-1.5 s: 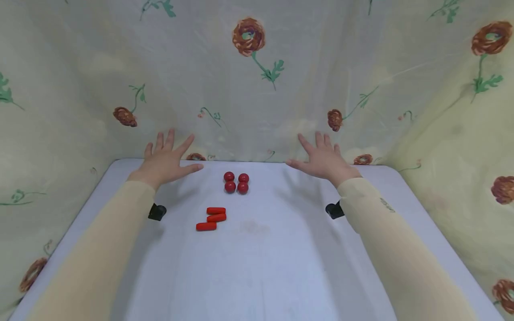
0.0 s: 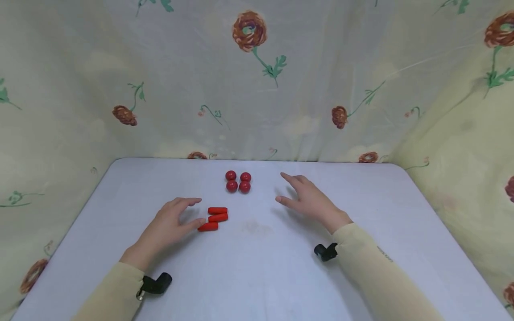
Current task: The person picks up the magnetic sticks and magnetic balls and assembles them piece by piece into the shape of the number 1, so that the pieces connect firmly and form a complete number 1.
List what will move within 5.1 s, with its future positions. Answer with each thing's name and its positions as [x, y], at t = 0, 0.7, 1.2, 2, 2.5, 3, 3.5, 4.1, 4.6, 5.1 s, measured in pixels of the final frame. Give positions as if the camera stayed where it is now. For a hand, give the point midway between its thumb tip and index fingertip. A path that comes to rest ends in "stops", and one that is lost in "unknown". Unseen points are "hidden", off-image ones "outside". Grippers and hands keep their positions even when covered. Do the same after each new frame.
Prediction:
red magnetic ball: [245, 187] [245, 187] [245, 187] [247, 190] [264, 196] [269, 194] [269, 195] [268, 198] [270, 202] [271, 203]
red magnetic stick: [208, 226] [208, 226] [208, 226] [208, 226] [208, 226] [208, 227] [208, 226] [207, 228] [208, 231] [222, 229]
left hand: [212, 207] [214, 222] [214, 224] [214, 224] [214, 223] [214, 223] [214, 223] [214, 225] [217, 228] [230, 227]
right hand: [283, 184] [272, 187] [253, 184] [250, 191] [267, 193] [271, 192] [271, 192] [270, 194] [273, 199] [275, 198]

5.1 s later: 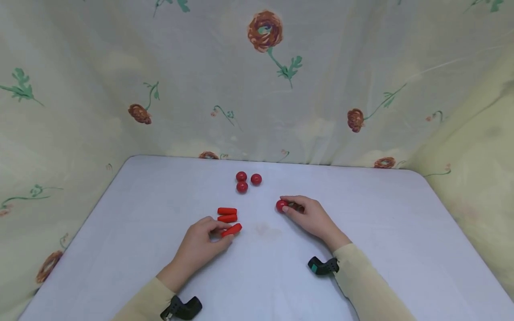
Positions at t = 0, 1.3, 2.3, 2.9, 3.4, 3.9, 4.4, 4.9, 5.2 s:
red magnetic stick: [231, 230] [265, 223] [270, 218] [270, 217] [272, 218] stops
left hand: [239, 228] [270, 220] [275, 216] [275, 215] [277, 217] [278, 218] [278, 219] [276, 215] [262, 201]

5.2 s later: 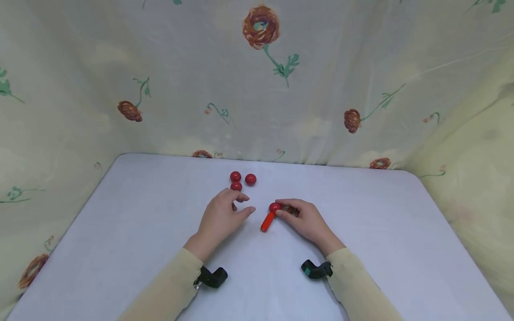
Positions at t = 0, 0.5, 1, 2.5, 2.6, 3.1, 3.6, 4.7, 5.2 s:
red magnetic ball: [236, 186] [236, 186] [236, 187] [233, 195] [234, 199] [240, 212] [245, 222] [249, 231] [250, 233]
left hand: [257, 202] [238, 189] [241, 185] [246, 192] [246, 196] [251, 209] [256, 218] [260, 226] [262, 229]

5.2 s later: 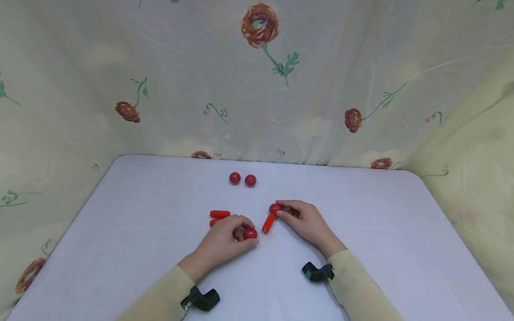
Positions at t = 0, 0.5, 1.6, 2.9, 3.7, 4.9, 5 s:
red magnetic ball: [250, 235] [251, 236] [260, 235] [260, 235] [262, 234] [265, 231] [265, 231]
left hand: [262, 230] [261, 231] [268, 233] [269, 232] [268, 231] [225, 221] [225, 221]

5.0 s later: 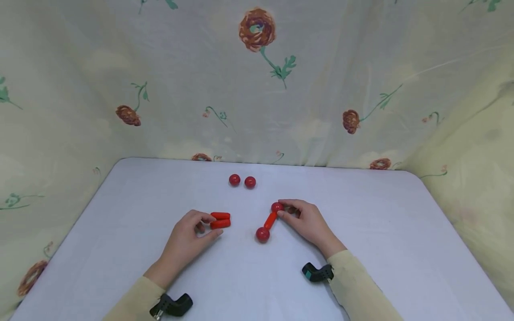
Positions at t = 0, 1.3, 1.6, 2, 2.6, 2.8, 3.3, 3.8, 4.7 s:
red magnetic stick: [220, 224] [220, 229] [219, 230] [219, 231] [222, 230] [225, 231] [236, 238] [242, 242] [250, 245]
left hand: [225, 222] [226, 226] [227, 226] [227, 228] [231, 226] [235, 228] [244, 234] [248, 237] [257, 241]

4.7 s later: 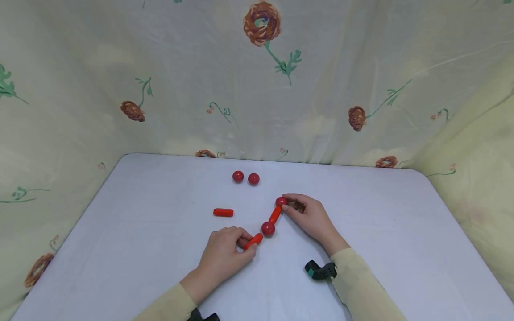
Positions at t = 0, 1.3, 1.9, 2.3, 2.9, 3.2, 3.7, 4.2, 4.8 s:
left hand: [260, 238] [262, 235] [263, 235] [262, 235] [262, 235] [262, 235] [263, 234] [242, 207] [240, 177]
right hand: [287, 200] [288, 200] [288, 205] [278, 216] [273, 223] stops

